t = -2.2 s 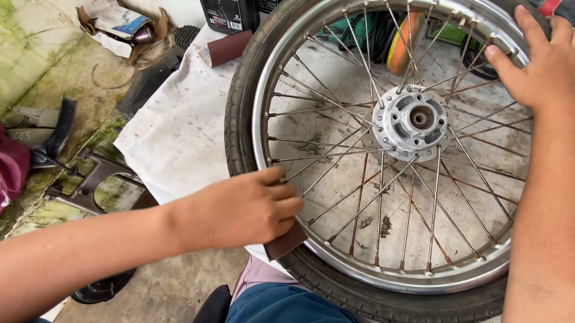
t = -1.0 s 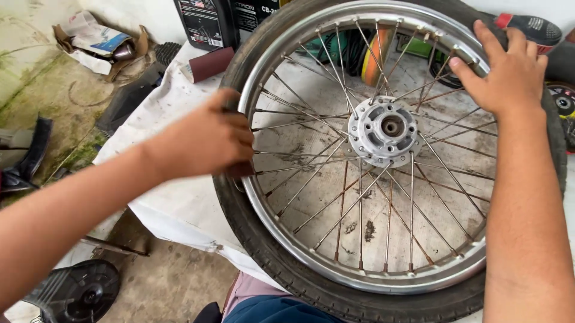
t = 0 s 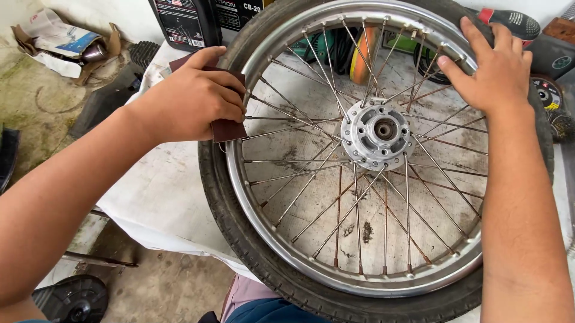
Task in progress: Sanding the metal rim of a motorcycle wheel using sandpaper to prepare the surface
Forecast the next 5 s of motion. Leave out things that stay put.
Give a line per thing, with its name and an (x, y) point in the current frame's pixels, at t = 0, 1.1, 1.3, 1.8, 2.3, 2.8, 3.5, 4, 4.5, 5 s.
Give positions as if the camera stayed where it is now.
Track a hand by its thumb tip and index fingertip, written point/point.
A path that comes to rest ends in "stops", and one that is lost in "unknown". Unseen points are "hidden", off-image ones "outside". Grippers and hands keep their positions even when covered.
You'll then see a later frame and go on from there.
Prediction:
folded maroon sandpaper sheet: (227, 126) (248, 80) (247, 61) (239, 91) (236, 141) (239, 159) (223, 206) (279, 261) (264, 257) (251, 246)
left hand: (232, 128)/(239, 122) (249, 103)/(245, 104) (189, 97)/(193, 72) (193, 117)/(208, 95) (196, 118)/(212, 96) (196, 116)/(208, 96) (202, 126)/(218, 108) (206, 184)/(187, 151) (203, 185)/(188, 153) (205, 185)/(191, 153)
right hand: (443, 61)/(464, 21) (239, 133)/(239, 68) (242, 97)/(258, 42) (238, 124)/(239, 73) (236, 164)/(229, 120) (244, 181)/(233, 138) (229, 244)/(244, 204) (292, 284)/(272, 241) (278, 282)/(262, 247) (263, 282)/(252, 237)

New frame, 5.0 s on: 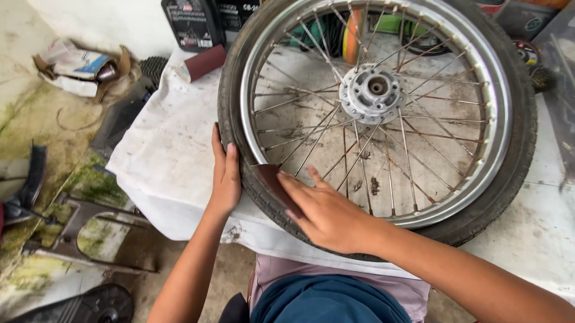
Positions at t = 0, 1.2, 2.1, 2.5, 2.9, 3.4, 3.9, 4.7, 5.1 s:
folded maroon sandpaper sheet: (275, 186) (227, 121) (229, 142) (235, 143) (264, 196) (260, 164) (259, 185) (486, 201) (479, 215)
left hand: (229, 143)/(213, 122) (176, 149)/(216, 120) (178, 152)/(215, 125) (174, 153)/(214, 125) (176, 150)/(214, 122) (172, 147)/(214, 122) (236, 204)/(245, 153) (474, 263)/(480, 189) (455, 297)/(465, 206)
right hand: (289, 214)/(274, 179) (247, 140)/(222, 108) (248, 156)/(226, 126) (254, 167)/(231, 135) (283, 217)/(261, 186) (275, 195)/(263, 156) (273, 220)/(276, 190) (484, 223)/(463, 208) (499, 236)/(466, 221)

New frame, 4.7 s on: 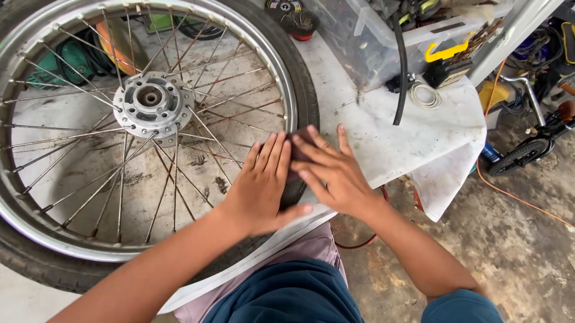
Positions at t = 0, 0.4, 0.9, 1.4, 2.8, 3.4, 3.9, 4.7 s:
folded maroon sandpaper sheet: (297, 153) (301, 167) (303, 140) (291, 97) (291, 108) (273, 77) (263, 50) (247, 38)
left hand: (315, 209)/(290, 145) (321, 242)/(292, 163) (326, 196)/(318, 126) (311, 119)/(298, 76) (286, 121)/(302, 121) (253, 89)/(280, 88) (266, 68)/(281, 56) (273, 75)/(262, 36)
right hand: (302, 173)/(290, 167) (315, 177)/(295, 177) (338, 16)/(309, 34) (302, 23)/(282, 37) (292, 37)/(282, 44) (290, 34)/(280, 44) (289, 34)/(279, 43) (292, 33)/(277, 38)

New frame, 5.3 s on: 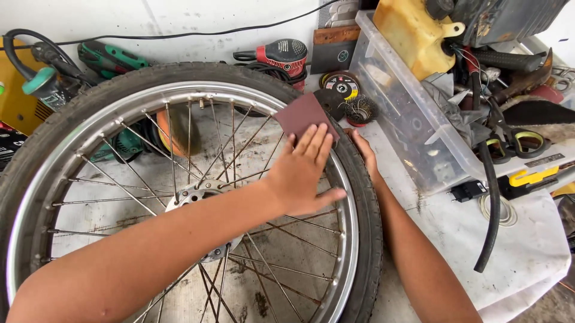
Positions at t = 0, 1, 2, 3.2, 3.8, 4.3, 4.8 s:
folded maroon sandpaper sheet: (305, 121) (283, 110) (286, 122) (272, 125) (219, 99) (129, 107) (44, 166)
left hand: (352, 192)/(330, 138) (261, 121)/(297, 114) (275, 131)/(295, 123) (262, 139)/(284, 129) (217, 116)/(237, 106) (127, 117)/(146, 102) (49, 189)/(65, 147)
right hand: (363, 130)/(343, 128) (362, 114)/(345, 120) (331, 111)/(325, 118) (329, 120)/(323, 127) (336, 117)/(332, 125) (337, 119)/(322, 130) (364, 92)/(358, 101)

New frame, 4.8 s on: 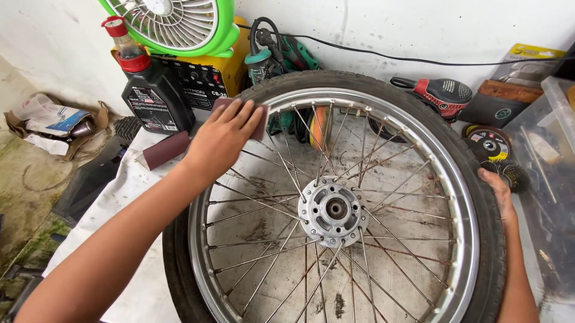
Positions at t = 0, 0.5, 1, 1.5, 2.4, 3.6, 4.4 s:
folded maroon sandpaper sheet: (243, 118) (290, 97) (208, 187) (306, 168) (459, 201) (450, 144) (463, 173)
left hand: (237, 135)/(261, 111) (293, 102)/(313, 97) (199, 206)/(232, 188) (307, 168)/(278, 191) (372, 192)/(385, 156) (382, 129)/(390, 85) (377, 130)/(386, 86)
right hand: (510, 156)/(495, 163) (524, 156)/(512, 157) (488, 169)/(482, 164) (350, 231)/(363, 156) (450, 199)/(481, 174) (431, 145)/(464, 135) (445, 174)/(479, 165)

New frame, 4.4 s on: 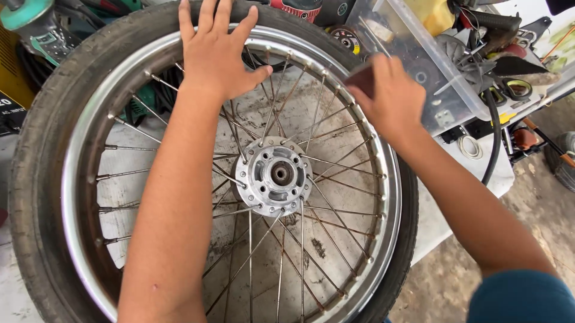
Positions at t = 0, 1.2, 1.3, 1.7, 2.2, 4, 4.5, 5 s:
folded maroon sandpaper sheet: (362, 81) (349, 65) (329, 52) (361, 75) (345, 58) (305, 41) stops
right hand: (348, 88)/(372, 66) (331, 74)/(356, 54) (314, 62)/(335, 37) (338, 80)/(362, 59) (323, 68)/(348, 45) (303, 55)/(318, 40) unknown

